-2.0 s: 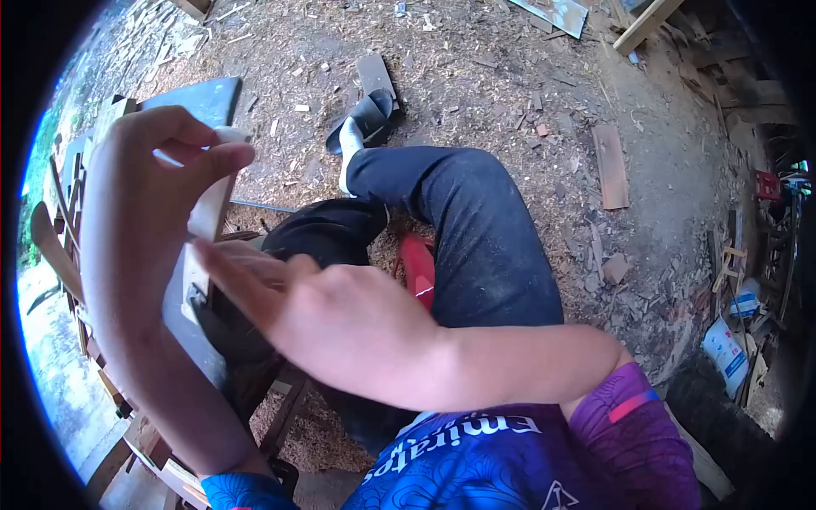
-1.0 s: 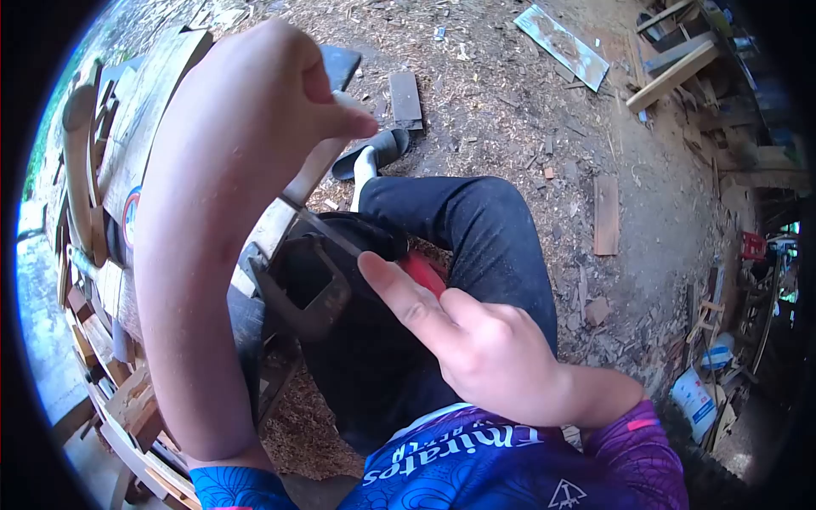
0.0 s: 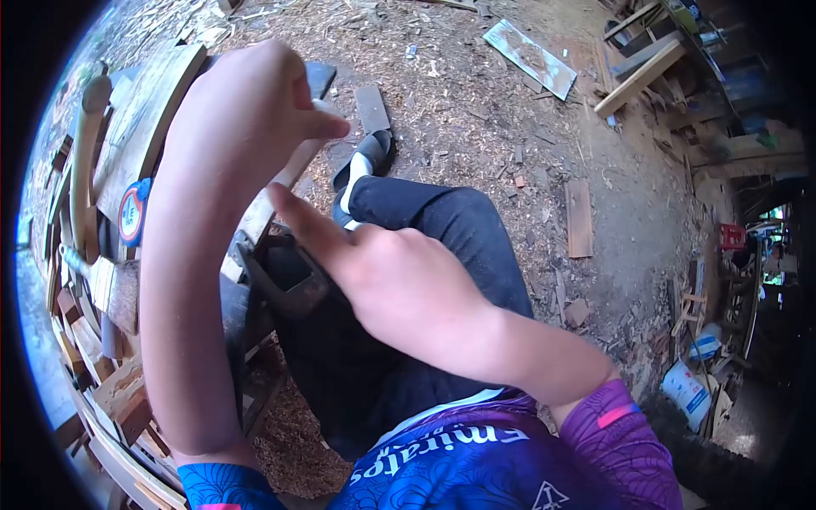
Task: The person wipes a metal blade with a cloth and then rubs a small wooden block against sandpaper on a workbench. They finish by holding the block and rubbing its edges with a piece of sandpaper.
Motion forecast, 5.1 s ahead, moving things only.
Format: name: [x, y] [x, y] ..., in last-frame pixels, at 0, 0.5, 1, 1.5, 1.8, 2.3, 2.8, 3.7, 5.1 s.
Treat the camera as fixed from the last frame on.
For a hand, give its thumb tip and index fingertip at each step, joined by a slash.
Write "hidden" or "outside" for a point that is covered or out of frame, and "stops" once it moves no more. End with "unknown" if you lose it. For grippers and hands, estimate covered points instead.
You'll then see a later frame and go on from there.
metal saw blade: hidden hidden hidden hidden hidden hidden hidden [238, 158] [293, 187]
pale cloth rag: hidden hidden hidden [382, 293] [376, 294] [345, 266] hidden hidden [324, 242]
left hand: [326, 127]/[286, 112] [330, 133]/[289, 115] [325, 130]/[287, 112] [323, 120]/[285, 104] [331, 130]/[289, 112] [324, 130]/[283, 117] [341, 125]/[298, 114] [329, 117]/[321, 99] [323, 131]/[288, 120]
right hand: [363, 271]/[302, 188] [362, 278]/[302, 191] [423, 315]/[348, 236] [439, 317]/[359, 247] [421, 308]/[354, 240] [388, 279]/[316, 207] [369, 268]/[298, 194] [358, 271]/[321, 217] [360, 253]/[355, 233]

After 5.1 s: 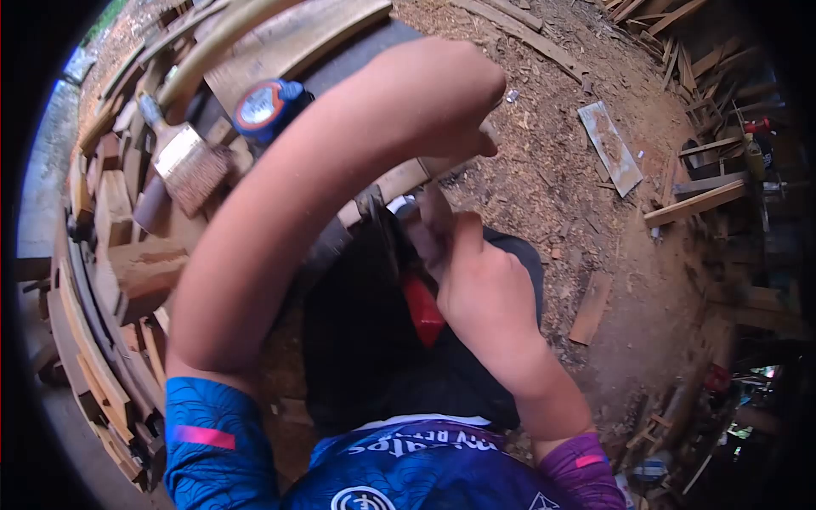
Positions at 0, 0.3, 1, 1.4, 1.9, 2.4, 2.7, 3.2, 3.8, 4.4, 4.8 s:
metal saw blade: [425, 173] [461, 213] [454, 192] [460, 201] [467, 212] [443, 182] [452, 195] [423, 159] [445, 213] [418, 169] [420, 158]
pale cloth rag: [428, 232] [470, 293] [456, 262] [449, 243] [466, 286] [447, 249] [459, 280] [426, 212] [438, 261] [430, 228] [438, 222]
right hand: [456, 256]/[458, 238] [484, 289]/[481, 279] [475, 256]/[471, 241] [467, 242]/[464, 237] [486, 276]/[472, 256] [462, 245]/[456, 221] [477, 277]/[471, 262] [450, 230]/[443, 203] [447, 258]/[451, 246] [439, 247]/[441, 225] [463, 263]/[471, 252]

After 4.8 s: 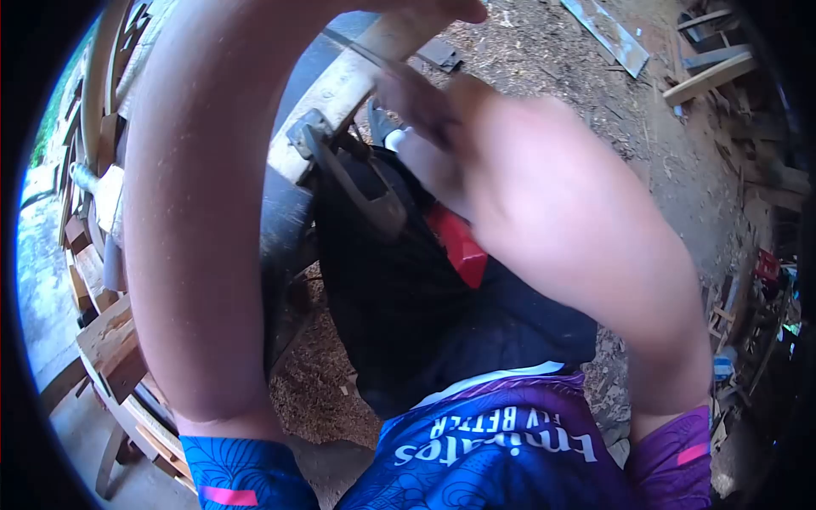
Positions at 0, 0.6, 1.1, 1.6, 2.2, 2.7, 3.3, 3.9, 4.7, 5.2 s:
metal saw blade: [360, 50] [451, 89] [437, 87] [423, 86] [431, 96] [437, 105] [375, 54] [363, 49] [559, 180] [510, 159]
pale cloth rag: [423, 127] [490, 197] [423, 144] [459, 189] [406, 112] [501, 221] [440, 147] [415, 128] [587, 242] [548, 207]
small wooden block: [405, 28] [405, 28] [405, 28] [405, 28] [405, 28] [405, 28] [405, 28] [401, 27] [395, 26] [377, 20]
right hand: [481, 176]/[487, 157] [490, 176]/[499, 160] [435, 123]/[423, 103] [466, 159]/[459, 127] [433, 155]/[440, 125] [510, 195]/[490, 172] [467, 155]/[444, 122] [441, 154]/[449, 140] [599, 249]/[598, 235] [559, 216]/[563, 206]

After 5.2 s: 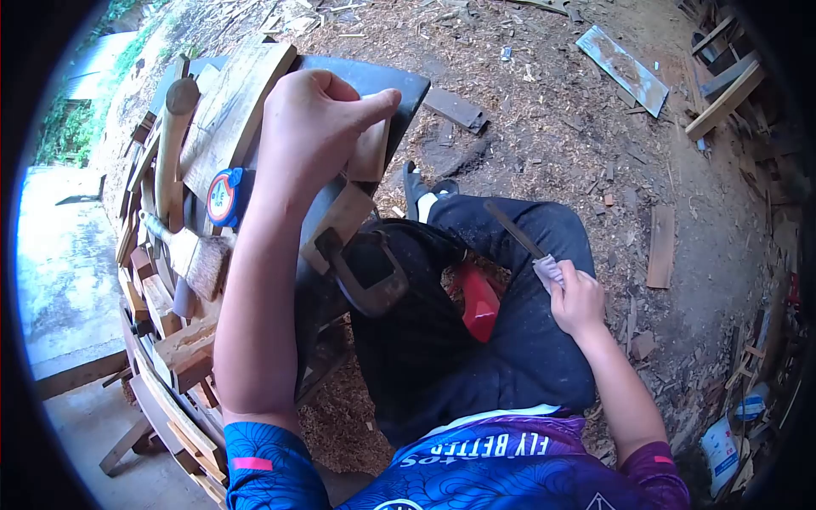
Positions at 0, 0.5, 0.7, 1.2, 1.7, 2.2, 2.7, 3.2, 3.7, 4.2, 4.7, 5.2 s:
metal saw blade: [513, 229] [519, 225] [521, 227] [494, 114] [450, 174] [419, 156] [586, 136] [590, 142] [627, 156] [547, 133] [617, 152] [587, 142]
pale cloth rag: [547, 272] [552, 265] [552, 267] [497, 160] [465, 215] [442, 211] [583, 211] [578, 209] [607, 210] [527, 152] [603, 200] [577, 205]
small wooden block: [370, 150] [367, 147] [391, 139] hidden hidden hidden hidden hidden hidden hidden hidden [462, 260]
left hand: [394, 101]/[351, 116] [381, 86]/[354, 103] [370, 67]/[364, 82] [416, 90]/[394, 90] [393, 84]/[388, 74] [429, 236]/[398, 244] [464, 286]/[456, 289] [442, 311]/[430, 310] [438, 306]/[437, 317] [447, 313]/[444, 322] [460, 312]/[454, 318] [462, 270]/[450, 264]
right hand: [556, 280]/[560, 271] [557, 275]/[562, 265] [558, 276]/[563, 266] [513, 149]/[505, 149] [471, 194]/[470, 203] [469, 190]/[466, 192] [586, 193]/[579, 182] [583, 205]/[579, 192] [616, 271]/[629, 235] [572, 195]/[578, 201] [600, 256]/[610, 241] [588, 188]/[579, 179]

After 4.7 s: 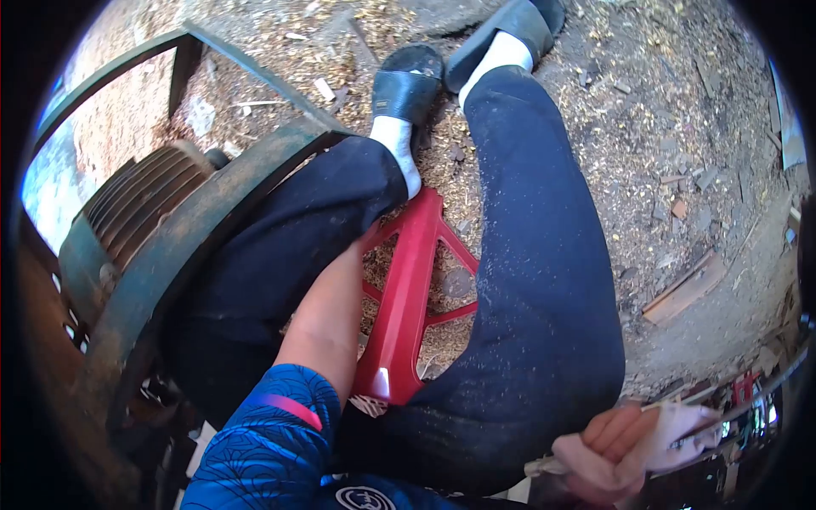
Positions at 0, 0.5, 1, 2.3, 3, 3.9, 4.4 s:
metal saw blade: [746, 405] [757, 277] hidden hidden hidden hidden hidden
pale cloth rag: [644, 446] [632, 348] [706, 435] hidden hidden hidden hidden
small wooden block: hidden [406, 217] [350, 478] outside outside [484, 471] [468, 499]
left hand: [400, 250]/[393, 249] [395, 249]/[379, 228] [333, 498]/[333, 472] outside [85, 425]/[75, 407] unknown
right hand: [583, 420]/[609, 427] [652, 423]/[666, 394] outside outside outside [470, 480]/[495, 479] outside/[489, 507]

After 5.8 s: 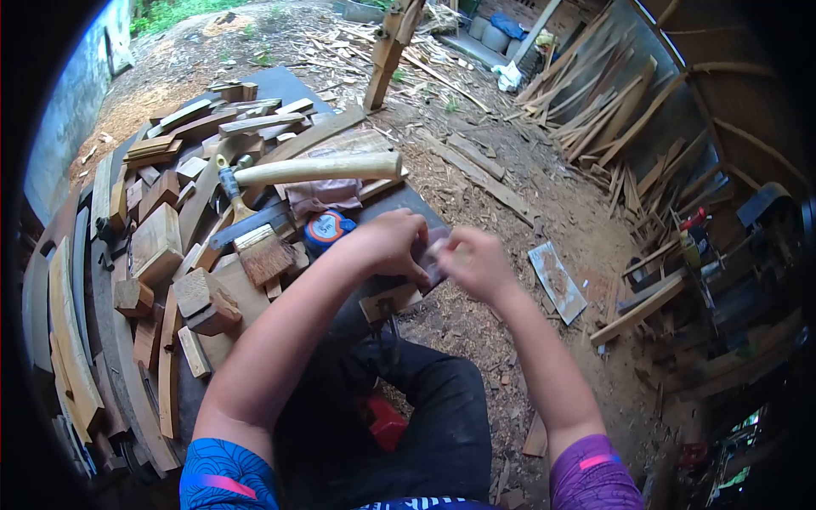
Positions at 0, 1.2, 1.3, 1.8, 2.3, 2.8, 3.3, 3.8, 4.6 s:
small wooden block: [456, 250] [445, 244] [442, 239] [451, 241] [450, 244] [448, 231] [445, 220] [435, 254] [450, 289]
dark purple sandpaper: [433, 259] [425, 266] [425, 266] [430, 263] [417, 269] [385, 246] [395, 233] [408, 240] [435, 254]
left hand: [423, 284]/[421, 240] [396, 251]/[418, 240] [396, 250]/[419, 237] [397, 252]/[420, 236] [396, 251]/[403, 237] [360, 228]/[378, 207] [363, 229]/[381, 208] [410, 248]/[426, 234] [400, 250]/[422, 234]
right hand: [439, 257]/[449, 252] [430, 254]/[430, 244] [423, 257]/[438, 249] [436, 238]/[442, 235] [432, 256]/[450, 244] [412, 248]/[433, 230] [418, 234]/[438, 229] [418, 271]/[428, 249] [433, 289]/[452, 283]

